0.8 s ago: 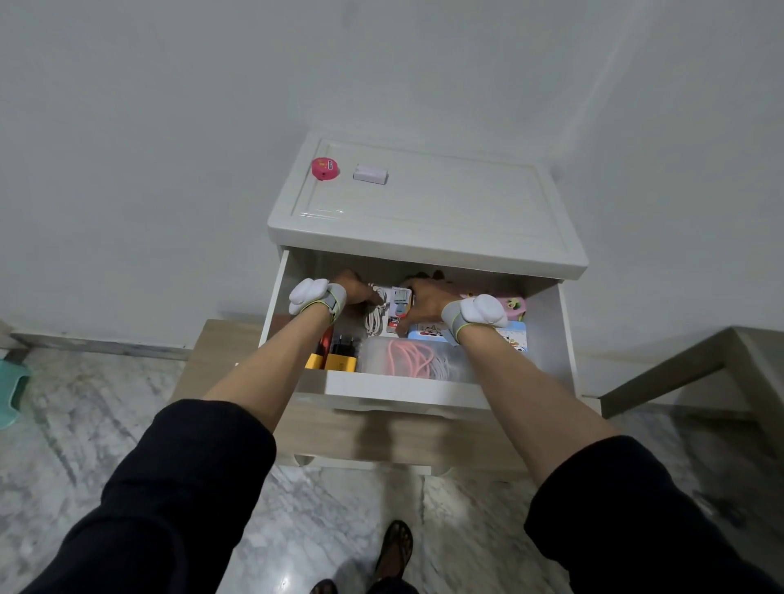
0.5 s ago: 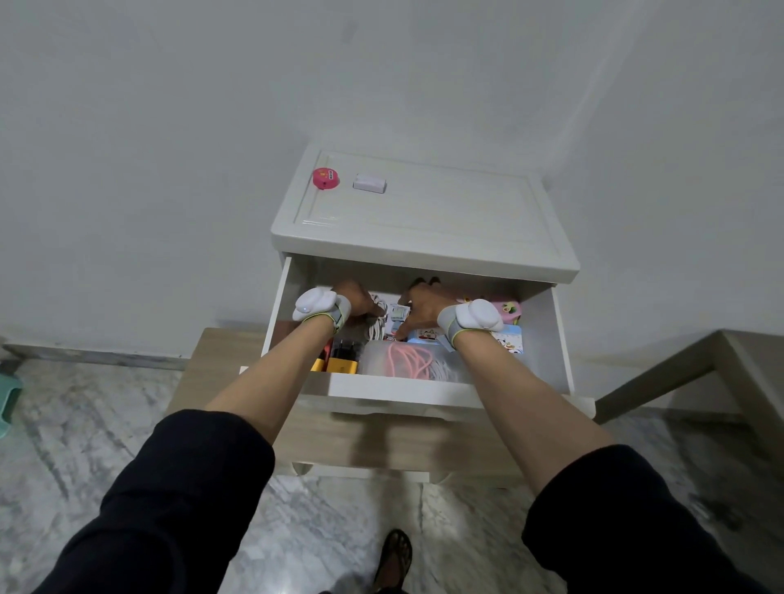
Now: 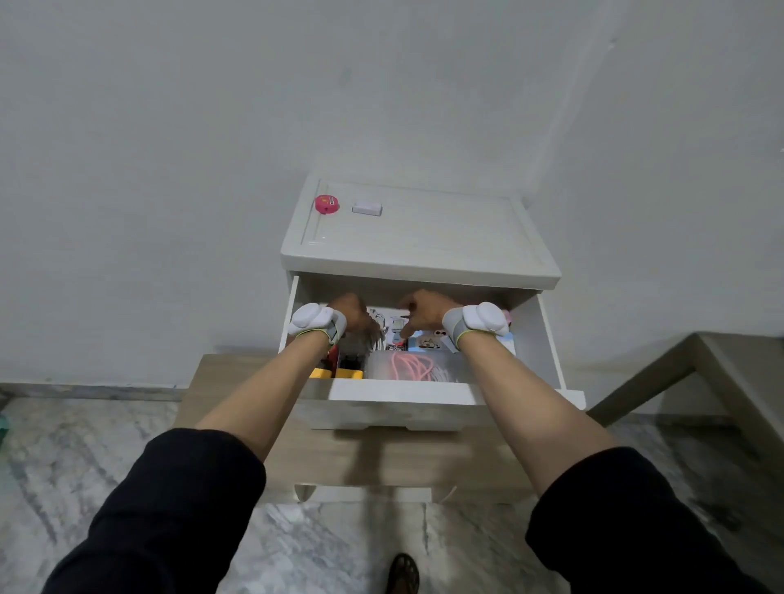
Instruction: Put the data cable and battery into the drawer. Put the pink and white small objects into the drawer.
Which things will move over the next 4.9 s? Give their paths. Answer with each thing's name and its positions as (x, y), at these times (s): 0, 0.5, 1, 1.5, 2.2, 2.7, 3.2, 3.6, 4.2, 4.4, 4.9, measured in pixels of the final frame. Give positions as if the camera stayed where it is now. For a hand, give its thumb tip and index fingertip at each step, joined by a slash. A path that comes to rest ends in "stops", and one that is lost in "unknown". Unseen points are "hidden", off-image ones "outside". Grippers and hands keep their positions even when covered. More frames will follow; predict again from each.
small round pink object: (326, 203) (326, 203) (328, 203) (329, 203) (335, 193) (333, 235) (340, 299) (343, 319) hidden hidden hidden
small white rectangular object: (366, 208) (366, 208) (366, 208) (367, 205) (374, 191) (372, 237) (376, 312) (374, 327) (362, 318) (357, 315) (356, 325)
left hand: (379, 326)/(365, 323) (368, 308)/(369, 305) (357, 221)/(352, 210) (345, 210)/(319, 173) (346, 203)/(326, 166) (345, 249)/(326, 206) (346, 320)/(338, 278) (342, 336)/(340, 303) (338, 313)/(333, 300) (337, 311)/(333, 302) (335, 321)/(336, 306)
right hand: (401, 339)/(404, 308) (413, 294)/(395, 279) (383, 231)/(377, 213) (366, 217)/(373, 196) (376, 203)/(380, 192) (375, 250)/(381, 237) (380, 327)/(385, 310) (376, 340)/(383, 322) (364, 329)/(369, 313) (355, 330)/(359, 313) (359, 342)/(363, 324)

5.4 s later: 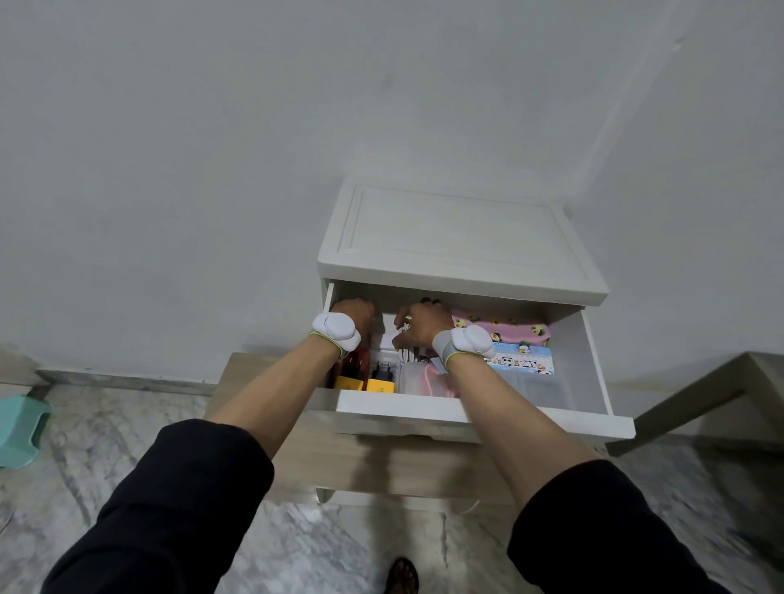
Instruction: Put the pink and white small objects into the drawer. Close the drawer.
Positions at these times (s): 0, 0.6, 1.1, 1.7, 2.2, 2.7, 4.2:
white plastic drawer: (463, 365) (463, 365) (462, 381) (472, 375) (462, 351) (454, 332) (452, 316)
left hand: (361, 336)/(362, 324) (410, 363)/(401, 338) (448, 428)/(425, 398) (426, 413)/(420, 392) (422, 376)/(420, 359) (423, 338)/(421, 313) (417, 294)/(423, 251)
right hand: (394, 343)/(397, 326) (442, 370)/(450, 350) (490, 413)/(497, 402) (518, 411)/(512, 382) (508, 376)/(505, 351) (501, 346)/(498, 323) (498, 312)/(512, 275)

